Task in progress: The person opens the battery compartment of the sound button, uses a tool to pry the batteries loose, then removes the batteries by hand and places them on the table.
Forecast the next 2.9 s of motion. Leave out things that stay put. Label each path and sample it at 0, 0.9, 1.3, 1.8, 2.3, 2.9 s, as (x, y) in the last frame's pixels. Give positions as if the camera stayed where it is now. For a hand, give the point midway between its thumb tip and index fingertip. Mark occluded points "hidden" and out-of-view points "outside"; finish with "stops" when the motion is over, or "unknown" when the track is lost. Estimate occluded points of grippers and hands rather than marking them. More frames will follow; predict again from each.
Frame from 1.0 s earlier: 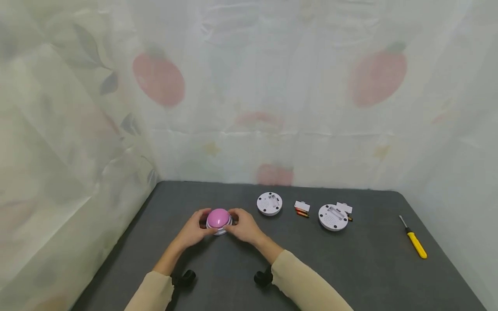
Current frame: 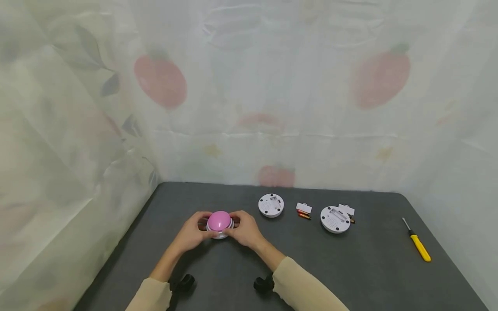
pink and white sound button: (219, 225) (241, 229) (257, 233) (276, 240) (282, 237) (278, 225)
left hand: (210, 225) (232, 229) (247, 232) (266, 242) (272, 238) (267, 225)
right hand: (220, 225) (242, 228) (258, 232) (279, 238) (287, 234) (282, 226)

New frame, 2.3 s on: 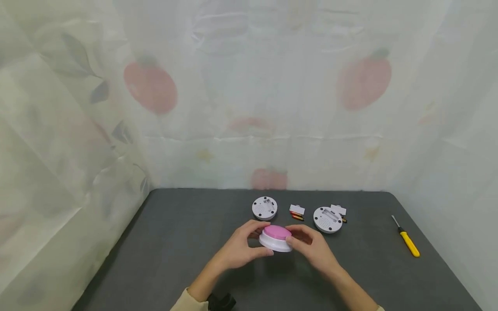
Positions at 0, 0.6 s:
pink and white sound button: (276, 238) (272, 226)
left hand: (266, 239) (261, 227)

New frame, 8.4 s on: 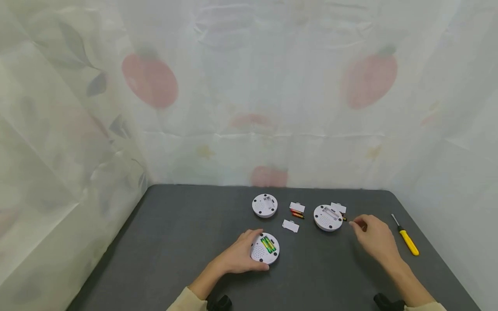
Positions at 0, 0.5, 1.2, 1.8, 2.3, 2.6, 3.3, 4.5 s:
yellow-handled screwdriver: (406, 237) (406, 237) (403, 234) (403, 233) (392, 224) (382, 219) (357, 216) (319, 227)
right hand: (349, 227) (382, 228) (405, 233) (403, 238) (393, 229) (382, 224) (354, 219) (318, 229)

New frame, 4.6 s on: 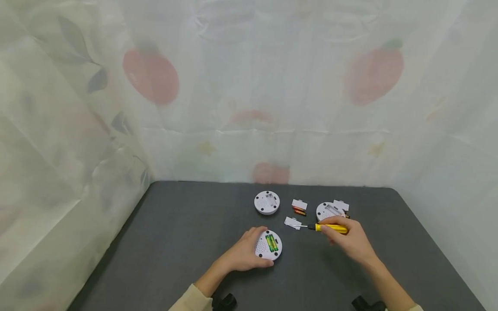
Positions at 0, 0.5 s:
yellow-handled screwdriver: (321, 228) (308, 236)
right hand: (317, 229) (303, 236)

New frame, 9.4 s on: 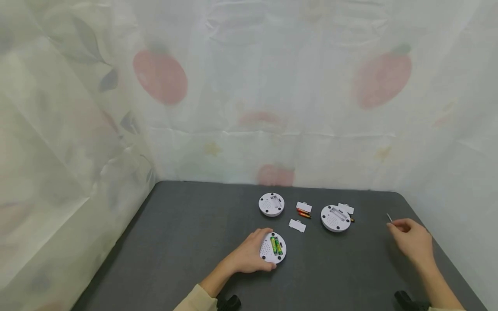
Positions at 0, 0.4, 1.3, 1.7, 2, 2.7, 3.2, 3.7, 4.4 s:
right hand: (389, 226) (374, 222) (336, 227) (321, 231) (309, 235) (285, 244) (277, 250) stops

